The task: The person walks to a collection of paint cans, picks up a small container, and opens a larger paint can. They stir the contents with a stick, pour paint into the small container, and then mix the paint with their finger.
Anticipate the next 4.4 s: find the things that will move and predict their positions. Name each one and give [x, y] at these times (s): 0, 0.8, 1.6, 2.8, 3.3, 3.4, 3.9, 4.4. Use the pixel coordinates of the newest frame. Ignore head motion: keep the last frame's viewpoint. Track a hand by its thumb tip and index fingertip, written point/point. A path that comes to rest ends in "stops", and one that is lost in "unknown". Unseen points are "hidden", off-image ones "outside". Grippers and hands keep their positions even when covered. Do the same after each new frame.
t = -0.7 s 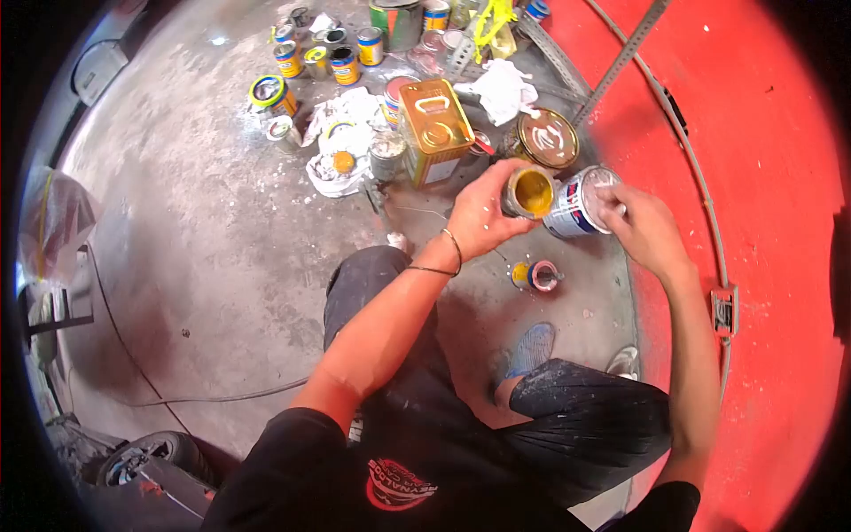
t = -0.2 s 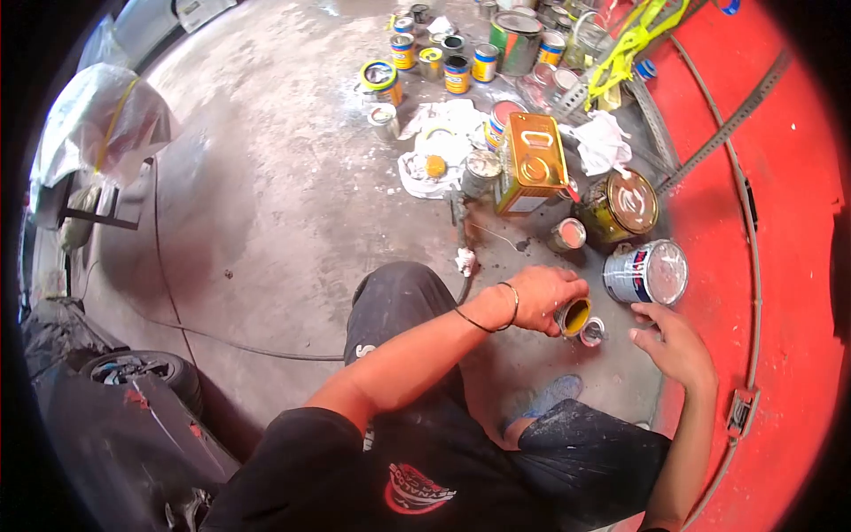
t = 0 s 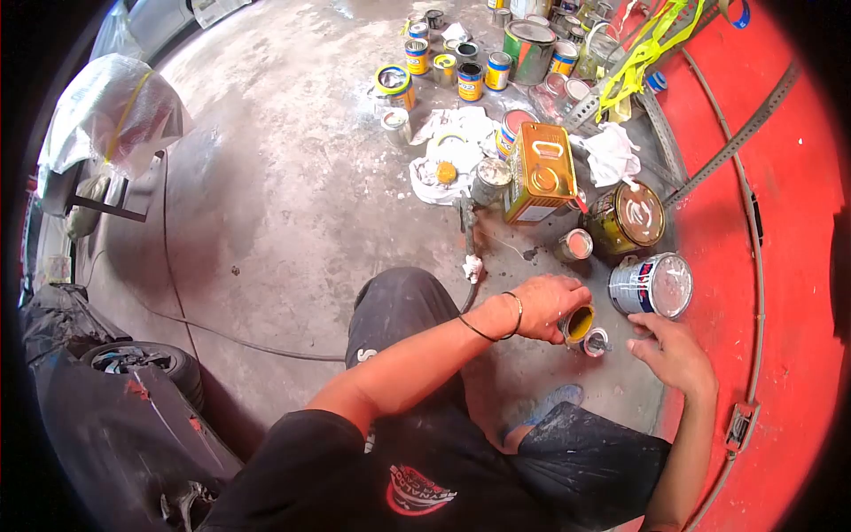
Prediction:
small open jar of yellow paint: [576, 325] [621, 272] [609, 275] [581, 243] [584, 222] [587, 228] stops
left hand: [558, 337]/[585, 302] [608, 294]/[634, 239] [603, 311]/[624, 234] [570, 263]/[590, 213] [581, 246]/[588, 194] [581, 252]/[590, 200] stops
right hand: [634, 346]/[637, 318] [648, 368]/[654, 346] [633, 280]/[622, 266] [598, 256]/[597, 243] [585, 284]/[599, 223] [588, 285]/[595, 223] [586, 276]/[592, 250] [628, 272]/[612, 238]

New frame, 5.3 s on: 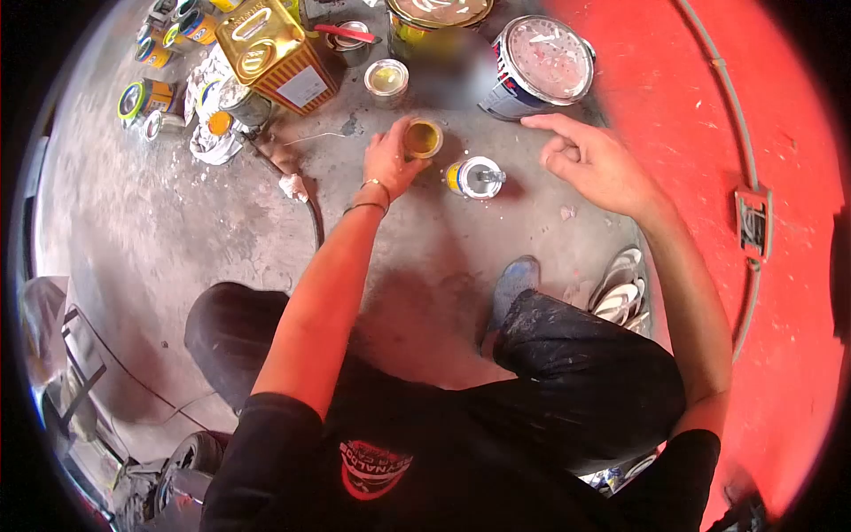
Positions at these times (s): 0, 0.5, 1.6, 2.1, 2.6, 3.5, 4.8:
small open jar of yellow paint: [422, 138] [418, 142] [418, 142] [418, 142] [418, 142] [404, 123] [415, 144]
left hand: [425, 163]/[410, 118] [496, 188]/[499, 160] [487, 198]/[486, 184] [473, 202]/[472, 190] [468, 204]/[461, 183] [414, 148]/[372, 106] [423, 170]/[385, 128]
right hand: [553, 158]/[531, 126] [468, 134]/[442, 116] [435, 140]/[420, 135] [436, 147]/[422, 140] [438, 152]/[427, 145] [428, 153]/[414, 130] [442, 176]/[440, 153]

